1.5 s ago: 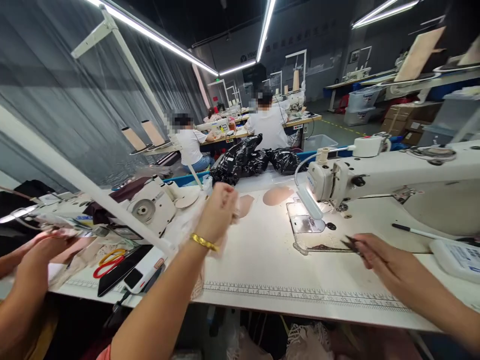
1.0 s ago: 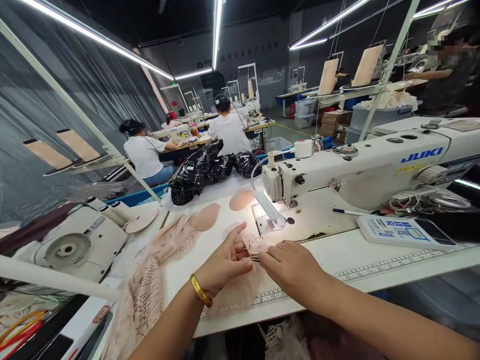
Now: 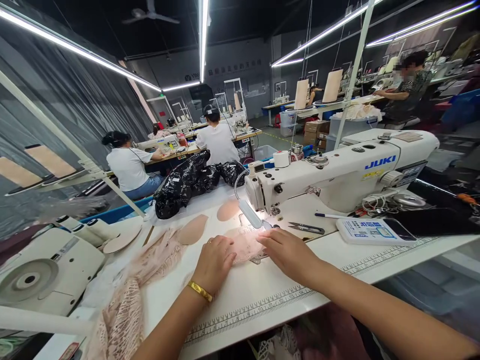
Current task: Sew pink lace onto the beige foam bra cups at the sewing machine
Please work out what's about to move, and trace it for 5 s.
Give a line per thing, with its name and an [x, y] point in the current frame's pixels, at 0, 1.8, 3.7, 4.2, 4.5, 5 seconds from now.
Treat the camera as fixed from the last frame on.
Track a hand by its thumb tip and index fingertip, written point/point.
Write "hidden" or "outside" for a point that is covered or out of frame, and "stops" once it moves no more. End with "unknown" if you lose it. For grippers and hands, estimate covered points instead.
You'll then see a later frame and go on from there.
pink lace piece: [243, 243] [250, 275] [258, 243] [261, 243] [260, 238] [260, 234]
beige foam bra cup: [193, 229] [232, 262] [255, 237] [260, 238] [259, 235] [259, 230]
left hand: [233, 251]/[234, 246] [231, 253]/[227, 250] [253, 240]/[259, 242] [258, 236]/[261, 236] [258, 232]/[260, 235] [257, 231]/[258, 234]
right hand: [267, 246]/[257, 242] [248, 231]/[248, 236] unknown

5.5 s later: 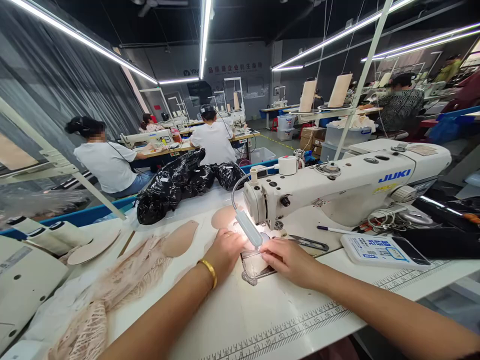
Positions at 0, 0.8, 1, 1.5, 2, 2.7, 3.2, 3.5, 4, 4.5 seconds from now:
pink lace piece: [252, 257] [231, 314] [222, 312] [220, 302] [285, 334] [290, 295] [290, 295] [284, 290] [268, 276] [265, 270]
beige foam bra cup: [251, 250] [262, 327] [258, 309] [258, 304] [266, 282] [273, 261] [274, 262] [273, 261] [262, 256] [263, 250]
left hand: [239, 245]/[245, 252] [260, 345]/[262, 291] [252, 319]/[250, 275] [245, 286]/[247, 273] unknown
right hand: [264, 254]/[265, 257] [275, 279]/[255, 262] [275, 309]/[269, 258] [271, 312]/[272, 259] [275, 298]/[264, 277] [275, 247]/[272, 257] [279, 246]/[279, 257] [279, 246]/[279, 257] [280, 250]/[283, 262] [286, 248]/[286, 257]

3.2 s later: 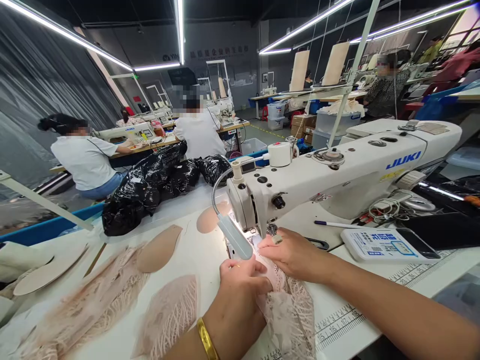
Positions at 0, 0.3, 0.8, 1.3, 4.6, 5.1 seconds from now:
pink lace piece: [289, 312] [282, 306] [262, 291] [258, 283] [251, 267] [252, 269]
beige foam bra cup: [269, 272] [267, 270] [255, 266] [255, 258] stops
left hand: [259, 301]/[271, 310] [252, 296]/[263, 306] [247, 280]/[246, 288] [235, 281]/[242, 282] unknown
right hand: [274, 251]/[275, 264] [274, 251]/[274, 264] [276, 256]/[279, 271] [282, 253]/[283, 265] [271, 243]/[271, 248] [271, 243]/[270, 246]

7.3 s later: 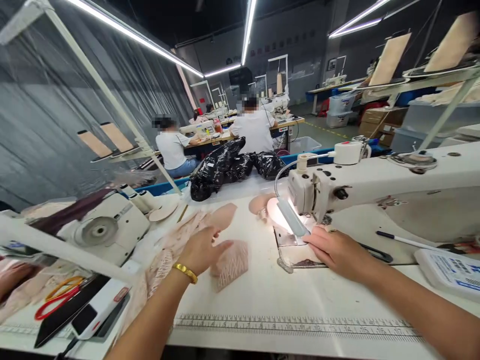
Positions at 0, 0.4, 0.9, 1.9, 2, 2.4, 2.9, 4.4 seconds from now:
pink lace piece: [230, 262] [242, 262] [273, 297] [277, 299] [276, 294] [276, 293] [282, 322] [249, 233]
beige foam bra cup: [221, 217] [221, 217] [221, 217] [225, 214] [225, 213] [231, 231] [271, 269] [287, 246]
left hand: [227, 239]/[222, 234] [241, 249]/[239, 257] [274, 288]/[265, 275] [231, 228]/[230, 219] [225, 222]/[226, 218] [242, 222]/[241, 225] [296, 292]/[293, 251] [285, 242]/[291, 247]
right hand: [312, 242]/[305, 247] [288, 266]/[281, 261] [282, 261]/[283, 262] [279, 241]/[284, 252] [281, 240]/[285, 250] [288, 237]/[288, 248] [289, 274]/[288, 268] [310, 245]/[302, 253]

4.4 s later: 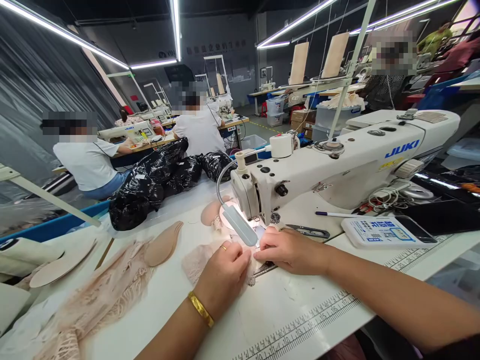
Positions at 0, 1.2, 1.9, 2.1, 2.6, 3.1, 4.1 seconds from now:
pink lace piece: [203, 260] [200, 256] [202, 244] [199, 248] [202, 288] [221, 334] [223, 311]
beige foam bra cup: [250, 256] [255, 255] [255, 254] [254, 256] [219, 307] outside outside
left hand: [244, 257]/[251, 260] [247, 253]/[256, 251] [247, 244]/[251, 248] [246, 242]/[248, 246] [257, 352]/[274, 336] [224, 317]/[233, 299] [241, 299]/[248, 281]
right hand: [269, 251]/[263, 261] [272, 248]/[265, 256] [275, 243]/[268, 251] [273, 244]/[266, 251] [245, 294]/[245, 263] [272, 343]/[262, 276] [279, 311]/[268, 264]

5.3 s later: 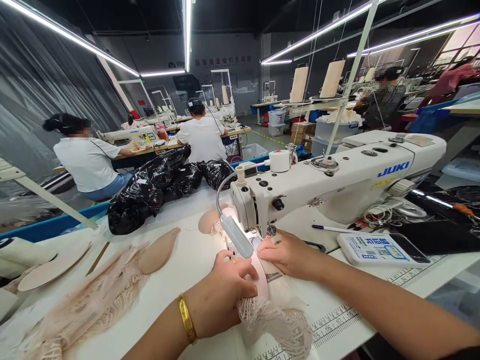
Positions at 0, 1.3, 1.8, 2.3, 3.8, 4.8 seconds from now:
pink lace piece: [276, 322] [262, 290] [262, 283] [264, 266] [257, 268] [260, 261]
beige foam bra cup: [257, 274] [254, 264] [252, 255] [236, 231] [248, 252] [245, 247]
left hand: [250, 308]/[246, 316] [231, 274]/[234, 284] [233, 267]/[240, 280] [249, 251]/[257, 262] [231, 270]/[247, 274] [234, 262]/[248, 265]
right hand: [268, 254]/[262, 268] [271, 271]/[265, 283] unknown

